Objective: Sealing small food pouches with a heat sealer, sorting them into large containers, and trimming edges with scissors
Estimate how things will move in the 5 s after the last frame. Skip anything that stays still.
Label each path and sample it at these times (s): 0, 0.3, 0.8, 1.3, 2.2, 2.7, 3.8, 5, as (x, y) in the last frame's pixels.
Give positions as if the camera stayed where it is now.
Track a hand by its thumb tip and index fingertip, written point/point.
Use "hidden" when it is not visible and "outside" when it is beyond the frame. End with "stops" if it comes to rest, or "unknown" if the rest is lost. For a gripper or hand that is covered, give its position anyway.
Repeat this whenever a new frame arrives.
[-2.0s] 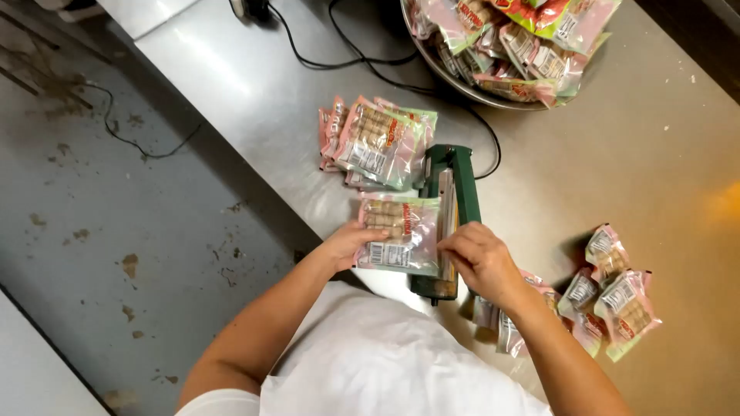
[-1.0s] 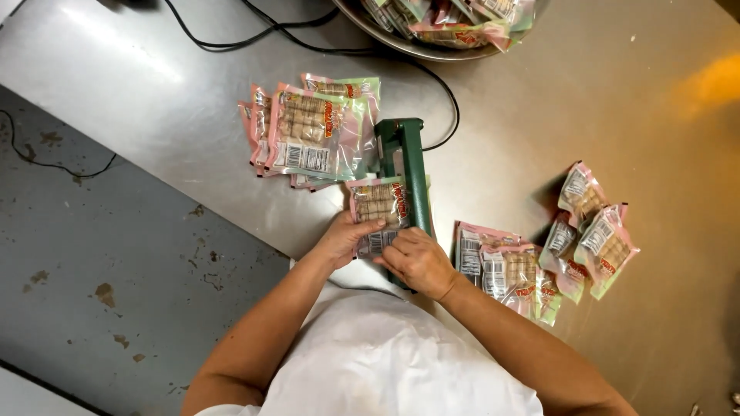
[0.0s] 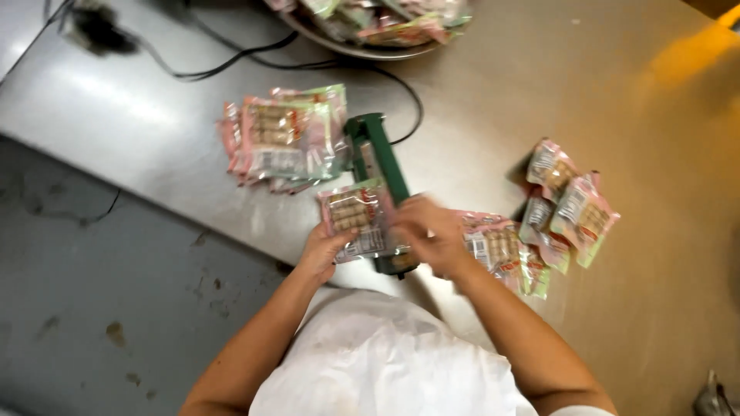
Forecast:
pink and green sausage pouch: (361, 220) (342, 213) (275, 114) (268, 116) stops
pink and green sausage pouch: (550, 166) (546, 157) (556, 148) (343, 205) (359, 209) (356, 204) (303, 220) (286, 222)
pink and green sausage pouch: (495, 250) (495, 250) (495, 250) (495, 250) (495, 250) (495, 250) (501, 258) (374, 223)
left hand: (363, 229)/(357, 214) (336, 229)/(325, 205) (285, 137)/(277, 100) (335, 215)/(335, 199) (362, 213)/(360, 207) (363, 210)/(359, 205) (297, 218)/(247, 191) (365, 232)/(363, 217)
right hand: (390, 228)/(388, 227) (520, 165)/(557, 152) (557, 157)/(558, 155) (371, 251)/(373, 252) (355, 245)/(365, 244) (358, 240)/(368, 240) (517, 292)/(503, 303) (408, 195)/(409, 189)

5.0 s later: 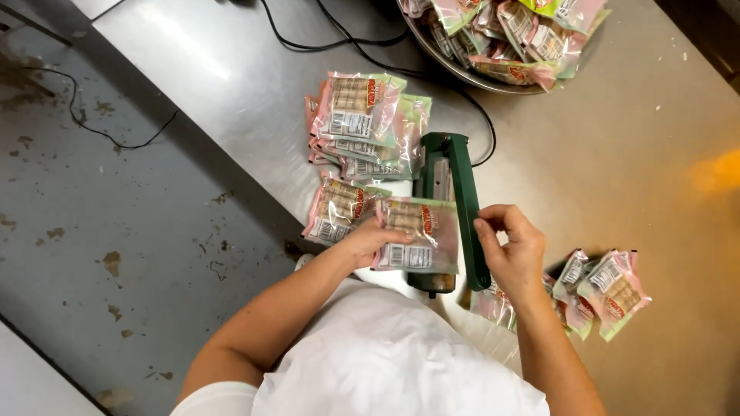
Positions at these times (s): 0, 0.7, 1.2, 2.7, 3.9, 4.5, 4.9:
green heat sealer: (449, 211) (439, 206) (442, 195) (451, 209) (451, 209) (445, 204) (446, 204)
pink and green sausage pouch: (416, 235) (411, 219) (409, 215) (356, 203) stops
pink and green sausage pouch: (495, 303) (495, 303) (495, 303) (584, 275) (412, 237) (418, 221) (414, 223)
left hand: (412, 240)/(411, 225) (425, 231)/(419, 218) (420, 228)/(416, 212) (431, 245)/(434, 223) (403, 247)/(405, 230) (425, 232)/(420, 217) (427, 233)/(420, 216)
right hand: (479, 220)/(483, 215) (404, 258)/(421, 265) (410, 251)/(424, 259) (608, 293)/(609, 308) (483, 220)/(484, 225) (416, 242)/(423, 252) (407, 250)/(420, 251)

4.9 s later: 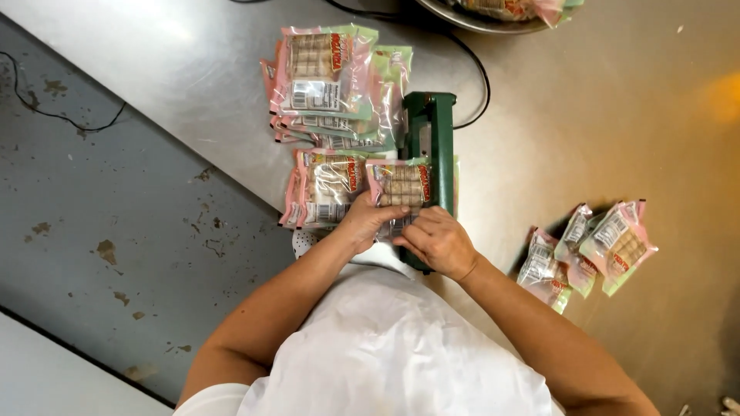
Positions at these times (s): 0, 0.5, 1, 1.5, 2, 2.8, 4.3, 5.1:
pink and green sausage pouch: (402, 196) (399, 192) (397, 193) (335, 177) (349, 172) (349, 172) (349, 172) hidden
pink and green sausage pouch: (619, 246) (619, 246) (619, 246) (619, 246) (653, 248) (411, 203) (403, 187) (358, 169)
pink and green sausage pouch: hidden hidden hidden hidden (630, 243) (630, 243) (630, 243) (616, 228)
left hand: (415, 212)/(407, 193) (412, 208)/(405, 191) (399, 213)/(392, 195) (344, 207)/(310, 147) (397, 230)/(399, 207) (409, 223)/(407, 199) (403, 217)/(401, 202) (341, 193)/(322, 141)
right hand: (393, 240)/(408, 237) (395, 235)/(412, 235) (463, 224)/(451, 229) (578, 271)/(571, 272) (667, 256)/(667, 276) (432, 231)/(433, 232) (398, 239)/(419, 244) (610, 263)/(615, 269)

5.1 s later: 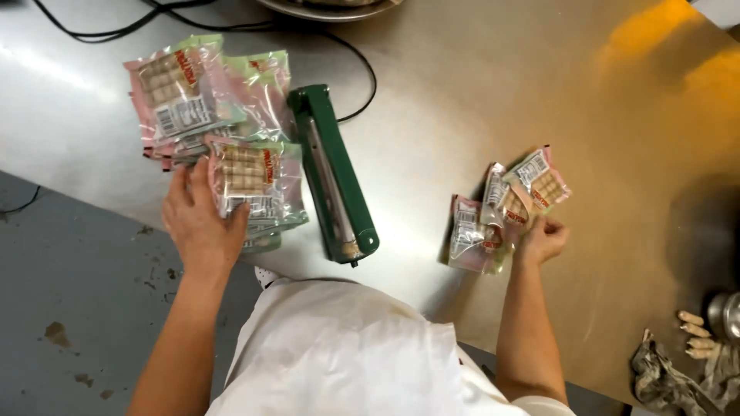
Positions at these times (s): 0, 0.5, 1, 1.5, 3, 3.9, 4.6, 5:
pink and green sausage pouch: (539, 181) (549, 191) (307, 248) (311, 227) (306, 189) (236, 204) (189, 98) outside
bunch of pink and green pouches: (249, 196) (249, 196) (249, 196) (249, 196) (249, 196) (262, 194) (257, 109) outside
left hand: (247, 210)/(203, 162) (268, 215)/(246, 183) (296, 258)/(300, 237) (323, 237)/(319, 215) (315, 207)/(306, 188) (233, 204)/(186, 187) (216, 134)/(182, 59) outside
right hand: (541, 216)/(547, 220) (570, 174)/(579, 179) (341, 196)/(348, 203) (323, 187)/(320, 185) (300, 238)/(328, 235) (299, 223)/(319, 226) (251, 108)/(294, 80) outside

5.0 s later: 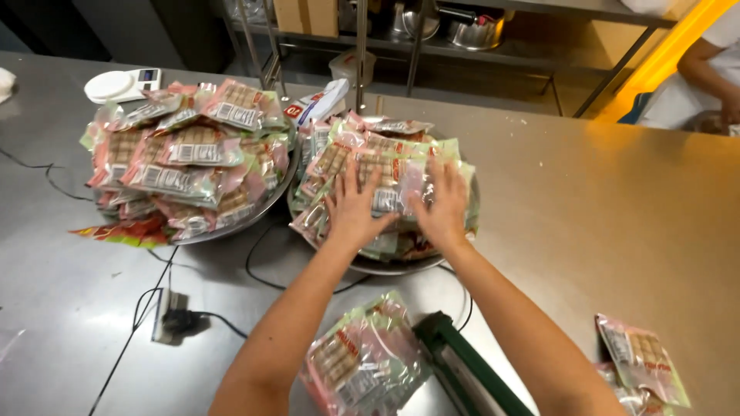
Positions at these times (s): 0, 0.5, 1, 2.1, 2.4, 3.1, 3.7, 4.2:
pink and green sausage pouch: (353, 364) (353, 364) (354, 364) (350, 403) (367, 220) hidden hidden hidden
stack of pink and green pouches: (367, 356) (367, 356) (365, 361) (358, 387) (379, 210) (385, 166) (400, 171) (401, 179)
bunch of pink and green pouches: (399, 185) (391, 179) (369, 247) hidden hidden hidden hidden hidden
left hand: (399, 220)/(380, 170) (406, 180)/(389, 141) (308, 338)/(288, 327) outside/(346, 363) (387, 227)/(331, 181) (367, 149)/(356, 131) (404, 155)/(384, 127) (299, 267)/(292, 268)
right hand: (406, 195)/(432, 157) (433, 208)/(451, 181) (369, 344)/(382, 306) (376, 407)/(380, 343) (389, 220)/(406, 188) (379, 206)/(380, 155) (387, 202)/(402, 156) (492, 225)/(502, 208)

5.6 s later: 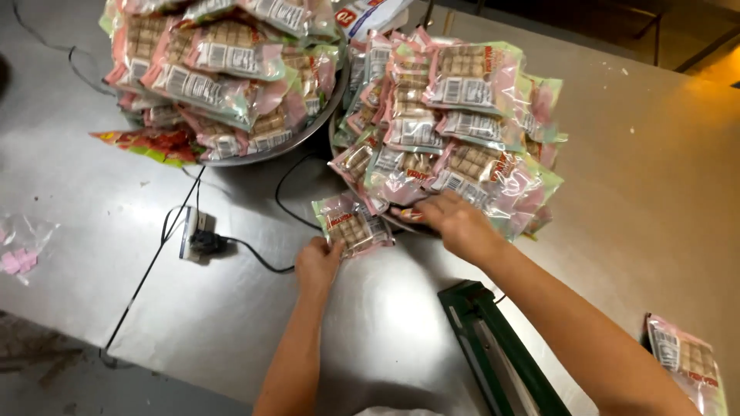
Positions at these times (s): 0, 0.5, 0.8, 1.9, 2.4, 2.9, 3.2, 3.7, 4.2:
pink and green sausage pouch: (687, 363) (687, 363) (687, 363) (687, 363) (662, 350) outside outside (498, 397) (466, 358)
red pork pouch: (407, 215) (405, 207) (402, 208) hidden (441, 231) stops
pink and green sausage pouch: (353, 224) (361, 227) (365, 230) (416, 159) (444, 184) stops
left hand: (341, 242)/(328, 247) (350, 226)/(337, 233) (347, 239)/(343, 243) (468, 201)/(470, 157) (458, 280)/(448, 251) outside outside outside/(503, 398) (497, 398)/(480, 372)
right hand: (426, 214)/(417, 208) (416, 210)/(415, 201) (409, 235)/(404, 197) (737, 331)/(732, 314) (686, 373)/(708, 399) outside outside/(546, 415) outside outside

